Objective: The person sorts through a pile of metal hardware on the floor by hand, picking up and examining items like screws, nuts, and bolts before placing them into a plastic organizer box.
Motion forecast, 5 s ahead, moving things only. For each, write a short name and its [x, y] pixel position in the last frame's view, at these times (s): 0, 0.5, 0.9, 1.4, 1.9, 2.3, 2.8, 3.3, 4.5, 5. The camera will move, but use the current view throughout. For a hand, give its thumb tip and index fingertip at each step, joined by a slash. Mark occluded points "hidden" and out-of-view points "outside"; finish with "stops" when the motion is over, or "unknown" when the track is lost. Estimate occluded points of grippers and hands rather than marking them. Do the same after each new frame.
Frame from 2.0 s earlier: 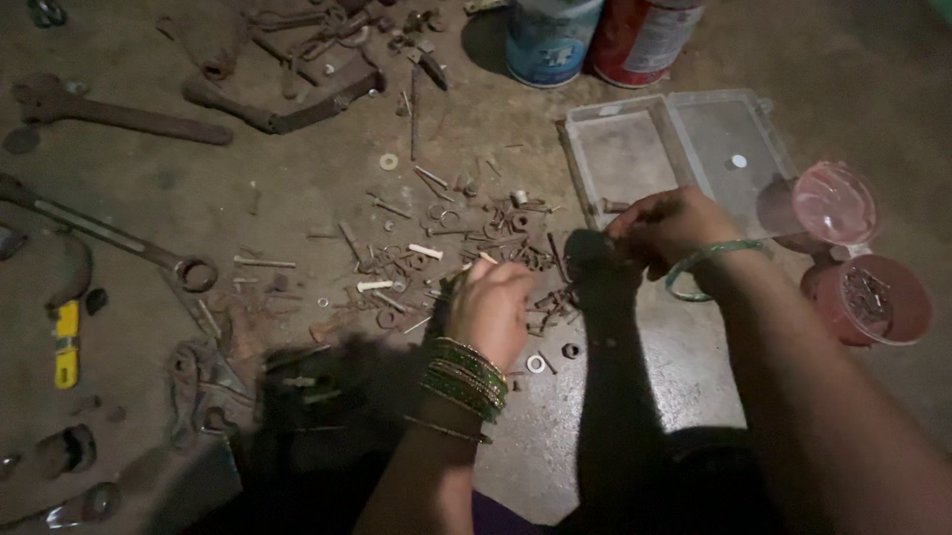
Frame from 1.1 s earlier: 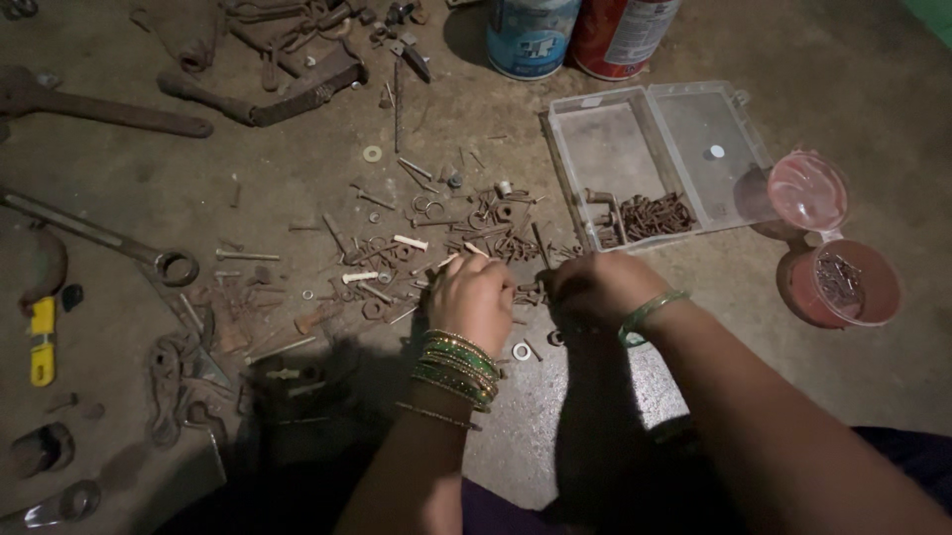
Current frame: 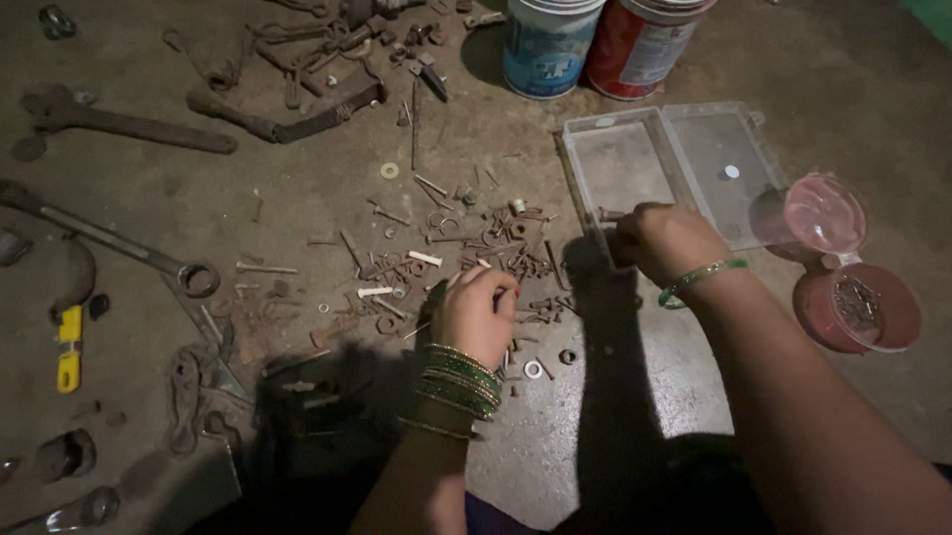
small bunch of rusty screws: hidden hidden hidden hidden hidden hidden hidden [445, 320] [395, 279] [366, 276]
left hand: [510, 293]/[510, 290] [469, 292]/[473, 291] [462, 297]/[469, 296] [452, 293]/[455, 297] [467, 341]/[465, 342] [479, 378]/[474, 376] [449, 309]/[457, 307] [433, 290]/[440, 291] [387, 251]/[397, 249] [338, 255]/[354, 253]
right hand: [626, 252]/[622, 249] [530, 336]/[522, 324] [513, 353]/[505, 344] [508, 360]/[499, 352] [517, 348]/[508, 334] [526, 349]/[515, 337] [533, 338]/[523, 327] [519, 285]/[512, 281] [491, 285]/[491, 271] [454, 268]/[445, 262]

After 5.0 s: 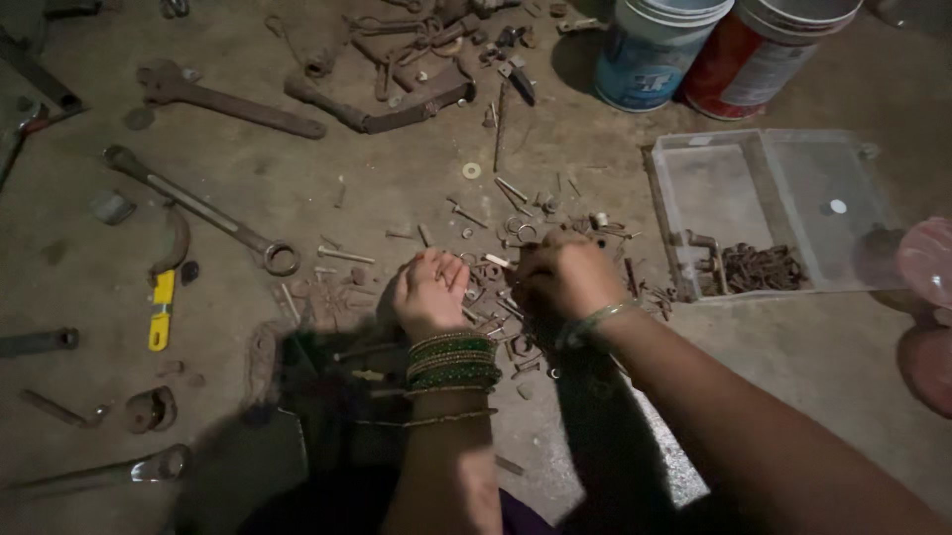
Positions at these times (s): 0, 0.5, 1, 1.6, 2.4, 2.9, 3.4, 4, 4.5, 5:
small bunch of rusty screws: [442, 278] [445, 280] [443, 281] [474, 274] hidden hidden hidden hidden hidden hidden
thin rusty nail: hidden hidden hidden hidden [573, 293] [601, 296] [603, 311] hidden hidden hidden
left hand: [419, 255]/[433, 253] [421, 260]/[426, 255] [422, 261]/[429, 256] [456, 255]/[466, 247] [542, 250]/[577, 262] [550, 245]/[594, 266] [566, 248]/[598, 285] [516, 241]/[545, 252] [538, 267]/[545, 264] [563, 288]/[572, 282]
right hand: [535, 282]/[526, 275] [520, 289]/[512, 278] [510, 290]/[494, 281] [557, 284]/[546, 265] [725, 276]/[711, 258] [666, 276]/[656, 260] [619, 318]/[614, 311] [792, 255]/[803, 256] [610, 308]/[603, 299] [629, 319]/[624, 307]

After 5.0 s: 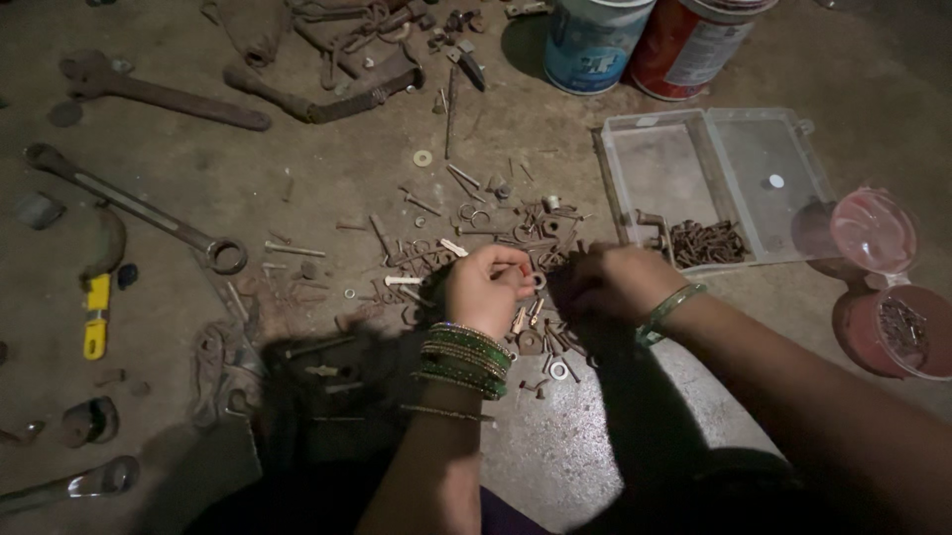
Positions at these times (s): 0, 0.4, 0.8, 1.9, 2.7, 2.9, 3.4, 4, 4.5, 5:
left hand: [515, 271]/[524, 265] [508, 267]/[515, 257] [497, 272]/[505, 259] [484, 286]/[496, 247] [480, 275]/[487, 276] [476, 271]/[483, 246] [453, 252]/[453, 222] [441, 240]/[437, 213] [422, 215]/[428, 201] [413, 213]/[429, 200]
right hand: [581, 298]/[577, 287] [577, 303]/[570, 297] [562, 301]/[553, 297] [553, 275]/[528, 238] [537, 310]/[514, 291] [548, 246]/[514, 213] [508, 236]/[499, 218] [493, 198]/[501, 185] [515, 167]/[532, 163] [500, 176]/[516, 171]

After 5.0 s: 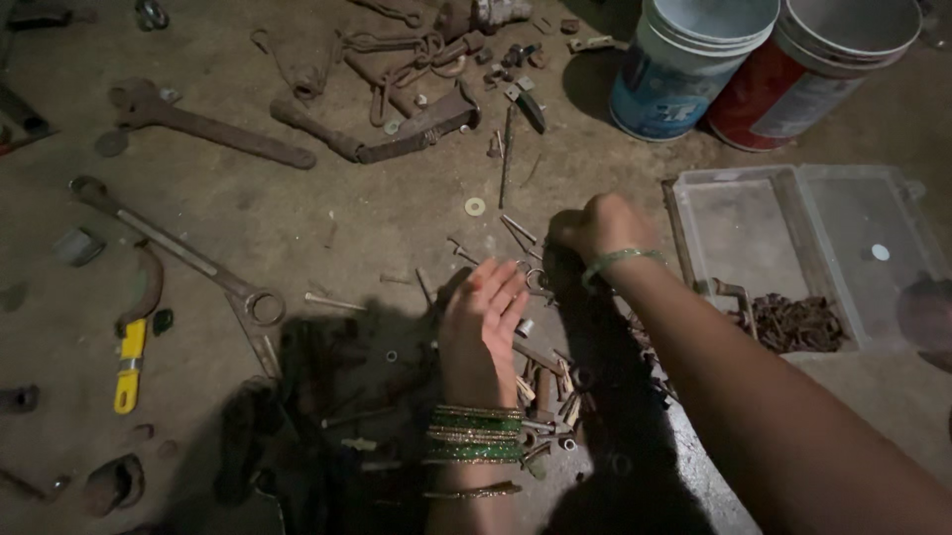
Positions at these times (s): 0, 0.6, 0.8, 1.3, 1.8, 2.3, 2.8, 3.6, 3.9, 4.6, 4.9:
small bunch of rusty nails and screws: hidden [523, 282] [523, 290] [522, 309] [513, 309] [514, 302] [518, 302] [591, 322] hidden hidden hidden
left hand: [476, 286]/[490, 263] [443, 286]/[510, 274] [492, 286]/[511, 274] [518, 306]/[522, 289] [483, 285]/[511, 280] [457, 281]/[514, 274] [454, 281]/[516, 272] [530, 284]/[591, 298] [546, 290]/[612, 297] [530, 286]/[597, 291] [506, 287]/[568, 284]
right hand: [564, 232]/[581, 225] [529, 274]/[527, 278] [541, 264]/[538, 263] [615, 208]/[614, 197] [569, 268]/[571, 237] [570, 247]/[570, 242] [562, 259]/[560, 244] [602, 330]/[595, 307] [762, 332]/[761, 315] [776, 318]/[767, 305] [694, 296]/[687, 283]

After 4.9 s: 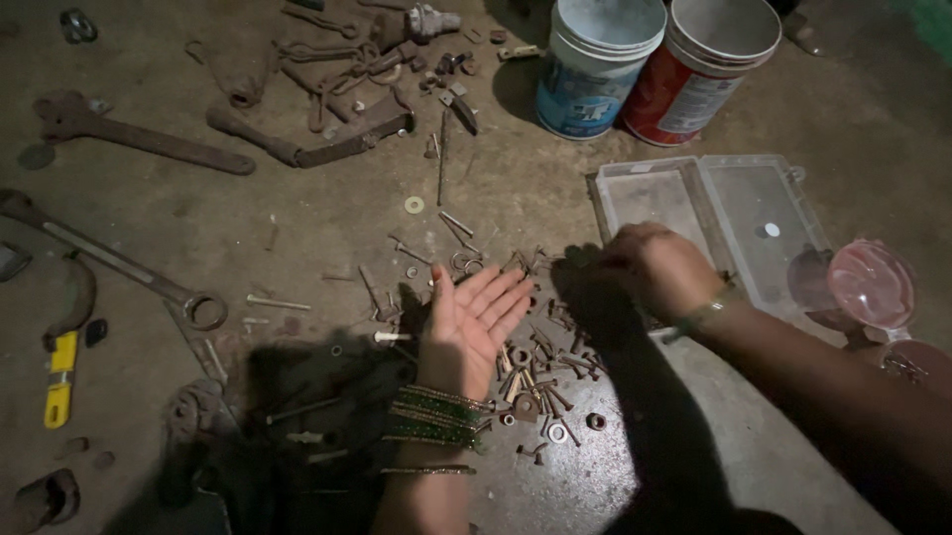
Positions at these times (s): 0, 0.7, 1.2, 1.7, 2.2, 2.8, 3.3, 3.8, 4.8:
left hand: [431, 269]/[495, 267] [429, 268]/[488, 265] [429, 269]/[488, 268] [431, 269]/[487, 265] [416, 272]/[469, 270] [411, 273]/[464, 270] [412, 272]/[468, 267] [416, 273]/[477, 269] [472, 280]/[532, 274]
right hand: [607, 271]/[601, 259] [573, 243]/[563, 229] [569, 270]/[558, 256] [539, 284]/[541, 265] [544, 243]/[541, 229] [544, 248]/[532, 238] [518, 267]/[514, 258] [491, 306]/[480, 290] [679, 305]/[676, 295]

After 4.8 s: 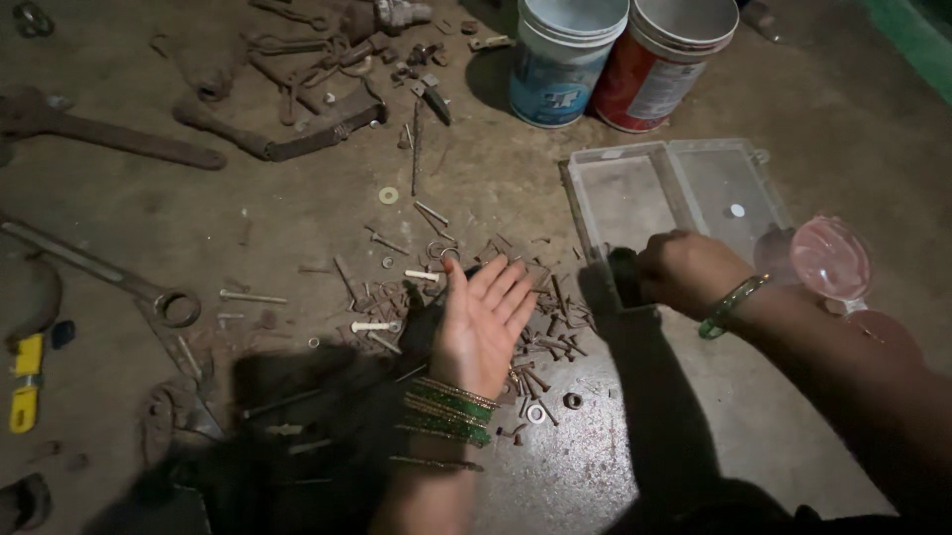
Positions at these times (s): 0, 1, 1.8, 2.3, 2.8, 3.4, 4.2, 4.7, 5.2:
left hand: [441, 266]/[502, 260] [436, 259]/[484, 254] [429, 268]/[449, 257] [441, 271]/[464, 263] [440, 271]/[464, 262] [445, 269]/[469, 262] [447, 270]/[475, 262] [449, 270]/[475, 266] [458, 271]/[483, 266]
right hand: [646, 285]/[643, 276] [560, 299]/[549, 286] [523, 315]/[522, 302] [503, 332]/[519, 314] [537, 303]/[533, 285] [639, 285]/[620, 278] [544, 282]/[522, 272] [546, 310]/[541, 284] [569, 276]/[546, 261]

